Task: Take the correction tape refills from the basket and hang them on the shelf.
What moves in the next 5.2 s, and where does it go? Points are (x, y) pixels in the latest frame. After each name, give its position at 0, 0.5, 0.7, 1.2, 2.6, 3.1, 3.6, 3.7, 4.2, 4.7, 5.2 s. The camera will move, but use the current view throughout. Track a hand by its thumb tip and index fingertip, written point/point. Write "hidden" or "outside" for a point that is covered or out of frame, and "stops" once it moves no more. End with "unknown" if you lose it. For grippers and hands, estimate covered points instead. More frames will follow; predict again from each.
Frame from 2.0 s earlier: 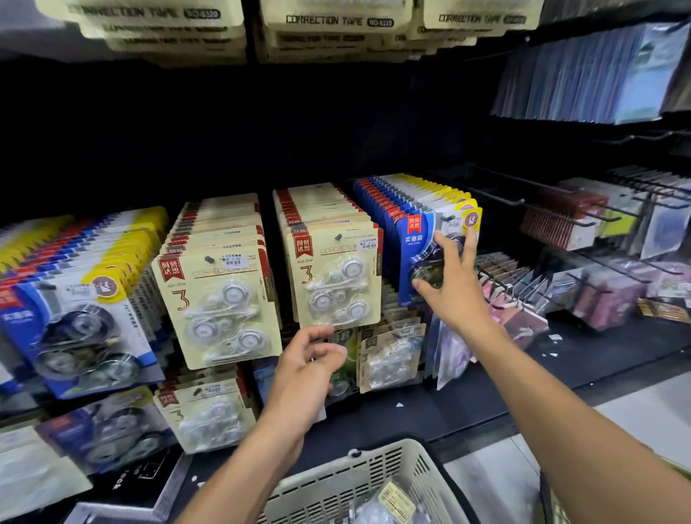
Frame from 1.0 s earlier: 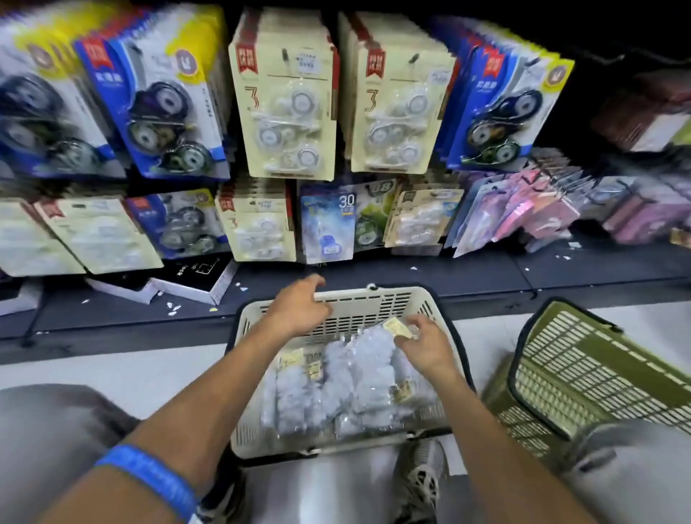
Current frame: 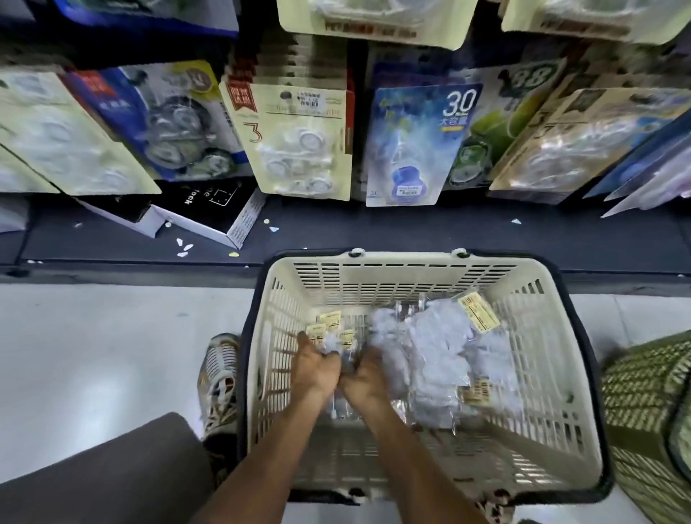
clear correction tape refill pack: (333, 362) (337, 365) (383, 372) outside hidden hidden hidden hidden hidden hidden hidden
left hand: (327, 360)/(317, 343) (340, 351)/(324, 342) (402, 348)/(368, 333) outside/(686, 262) unknown
right hand: (338, 371)/(355, 356) (329, 357)/(358, 340) (383, 365)/(417, 331) outside outside outside outside outside outside outside outside

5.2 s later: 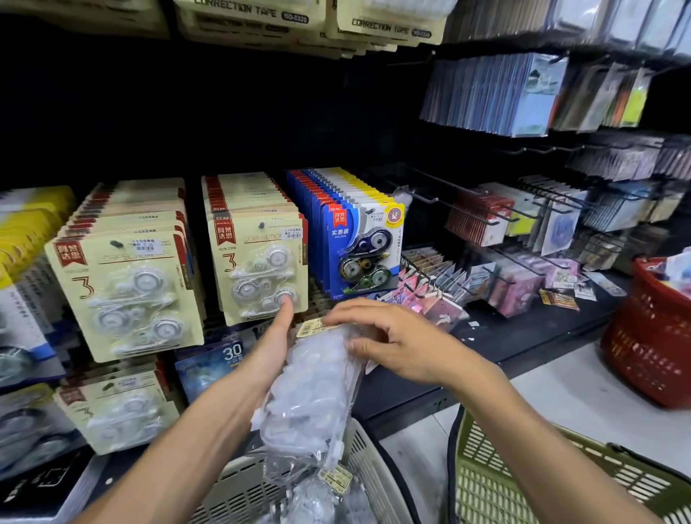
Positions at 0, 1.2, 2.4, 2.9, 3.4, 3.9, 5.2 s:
clear correction tape refill pack: (310, 394) (452, 248) (410, 222) (410, 222) (410, 222) (410, 222) hidden
clear correction tape refill pack: hidden (322, 379) (336, 364) (321, 362) (355, 379) (472, 240) (413, 238)
clear correction tape refill pack: hidden hidden hidden hidden (308, 336) (314, 344) (338, 345)
left hand: (285, 294)/(326, 321) (321, 320)/(331, 339) (304, 324)/(318, 325) (308, 320)/(323, 335) (309, 318)/(309, 308) (303, 324)/(305, 311) (323, 327)/(322, 308)
right hand: (344, 339)/(324, 320) (476, 264)/(470, 256) (392, 320)/(368, 295) (350, 364)/(335, 331) (378, 322)/(381, 322) (466, 270)/(466, 273) (374, 328)/(336, 280)

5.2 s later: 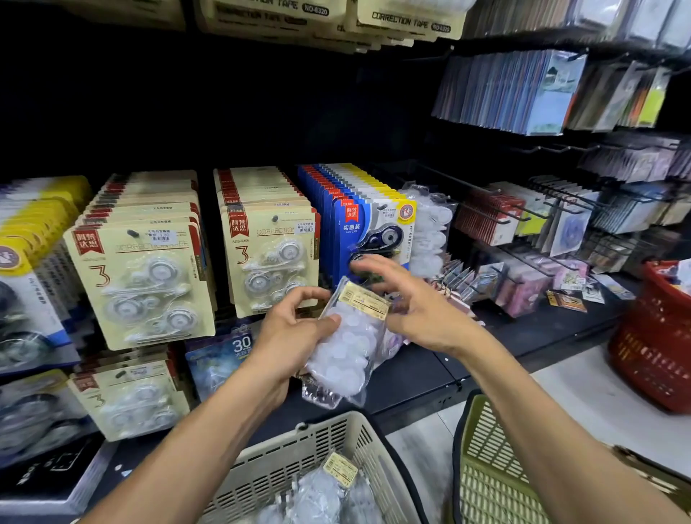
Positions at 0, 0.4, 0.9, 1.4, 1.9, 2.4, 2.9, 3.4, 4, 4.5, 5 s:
clear correction tape refill pack: (348, 340) (392, 231) (467, 248) (460, 244) (464, 239) (447, 240) (434, 237) stops
clear correction tape refill pack: hidden hidden hidden hidden hidden hidden hidden (314, 510) (291, 469) outside (272, 523)
left hand: (335, 321)/(334, 302) (319, 285)/(334, 289) (348, 356)/(324, 285) (351, 353)/(329, 284) (351, 353)/(329, 284) (347, 353)/(327, 286) (309, 396)/(286, 339) outside (293, 518)/(275, 497) outside outside
right hand: (385, 323)/(349, 275) (414, 273)/(411, 262) (479, 273)/(476, 271) (474, 268)/(474, 267) (483, 260)/(481, 261) (475, 263)/(477, 266) (394, 366)/(399, 367) (351, 504)/(322, 464) (302, 475)/(296, 473) (339, 523)/(364, 485) outside/(364, 500)

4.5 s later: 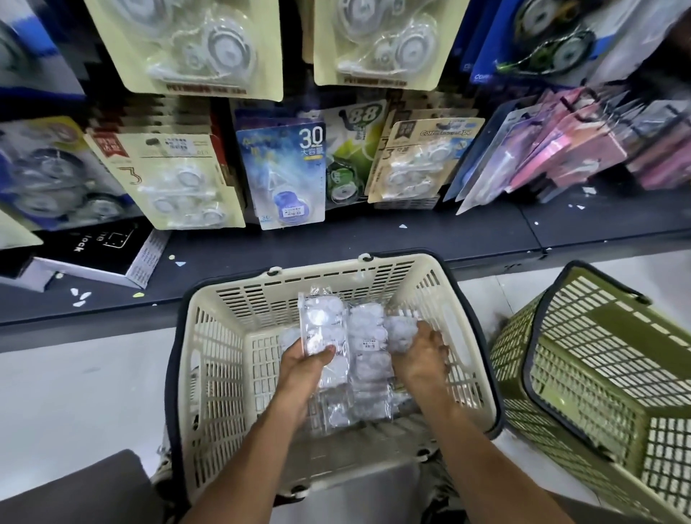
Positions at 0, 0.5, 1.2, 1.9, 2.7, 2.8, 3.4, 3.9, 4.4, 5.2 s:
clear correction tape refill pack: hidden hidden (468, 267) (507, 45) outside outside outside outside outside outside
clear correction tape refill pack: hidden hidden hidden hidden (496, 87) (502, 93) (530, 111) (519, 108) (510, 103) (484, 29)
clear correction tape refill pack: (325, 337) (327, 337) (360, 270) hidden hidden hidden hidden hidden hidden hidden
left hand: (338, 348)/(316, 338) (344, 350)/(320, 340) (364, 309)/(360, 268) (543, 60)/(456, 46) (541, 68)/(499, 59) (542, 78)/(503, 70) (559, 100)/(510, 87) (554, 96)/(500, 83) (549, 84)/(496, 77) outside
right hand: (389, 350)/(417, 325) (385, 358)/(415, 337) (451, 274)/(455, 265) (547, 7)/outside outside outside outside outside outside (531, 91)/(505, 97)

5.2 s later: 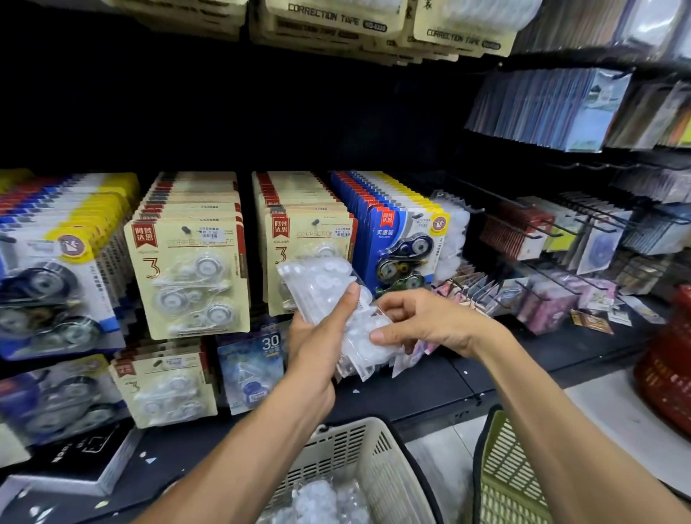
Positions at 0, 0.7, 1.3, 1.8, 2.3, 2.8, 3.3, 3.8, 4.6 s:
clear correction tape refill pack: (340, 313) (504, 252) (493, 256) (458, 234) (458, 234) (458, 234) (458, 234) hidden hidden
clear correction tape refill pack: hidden (357, 312) (360, 315) (368, 314) (405, 304) (500, 248) (504, 248) (484, 246) (462, 235)
clear correction tape refill pack: hidden hidden hidden hidden (344, 308) (355, 312) (356, 314) (358, 315) (400, 290)
left hand: (364, 283)/(347, 288) (363, 289)/(354, 286) (365, 294)/(357, 290) (342, 290)/(365, 291) (354, 295)/(344, 286) (362, 299)/(357, 292) (363, 300)/(356, 293) (365, 303)/(359, 295) (355, 300)/(347, 283)
right hand: (364, 340)/(367, 329) (514, 280)/(511, 263) (512, 274)/(519, 270) (457, 285)/(456, 283) (412, 294)/(415, 300) (498, 281)/(506, 264) (509, 282)/(528, 273) (494, 282)/(506, 268) (405, 301)/(411, 297)

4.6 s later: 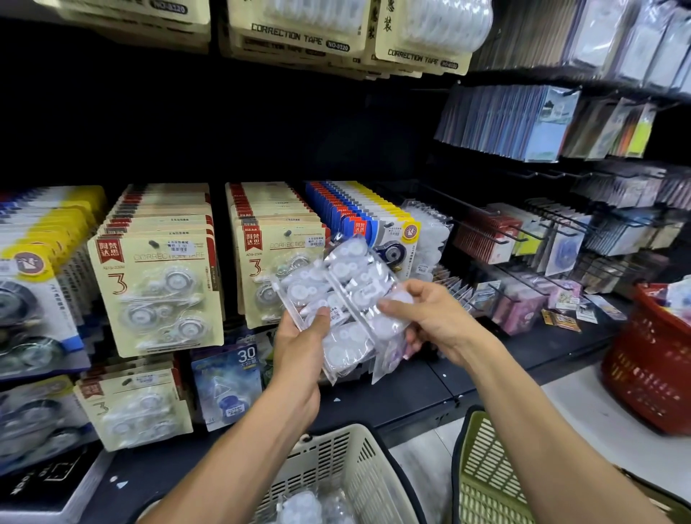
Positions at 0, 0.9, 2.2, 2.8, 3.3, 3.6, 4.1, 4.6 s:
clear correction tape refill pack: (373, 297) (467, 260) (430, 245) hidden hidden hidden hidden hidden
clear correction tape refill pack: (324, 321) (334, 324) (469, 259) (457, 258) (436, 250) stops
bunch of clear refill packs: hidden hidden hidden hidden outside outside outside (324, 520)
left hand: (328, 309)/(320, 293) (337, 314)/(331, 295) (376, 348)/(343, 282) (374, 356)/(347, 294) (309, 430)/(283, 381) outside outside (287, 519)/(282, 506)
right hand: (376, 308)/(383, 304) (484, 282)/(486, 283) (487, 283)/(484, 288) (472, 292)/(484, 281) (371, 396)/(374, 385) outside/(335, 515) outside (332, 522)/(326, 518)

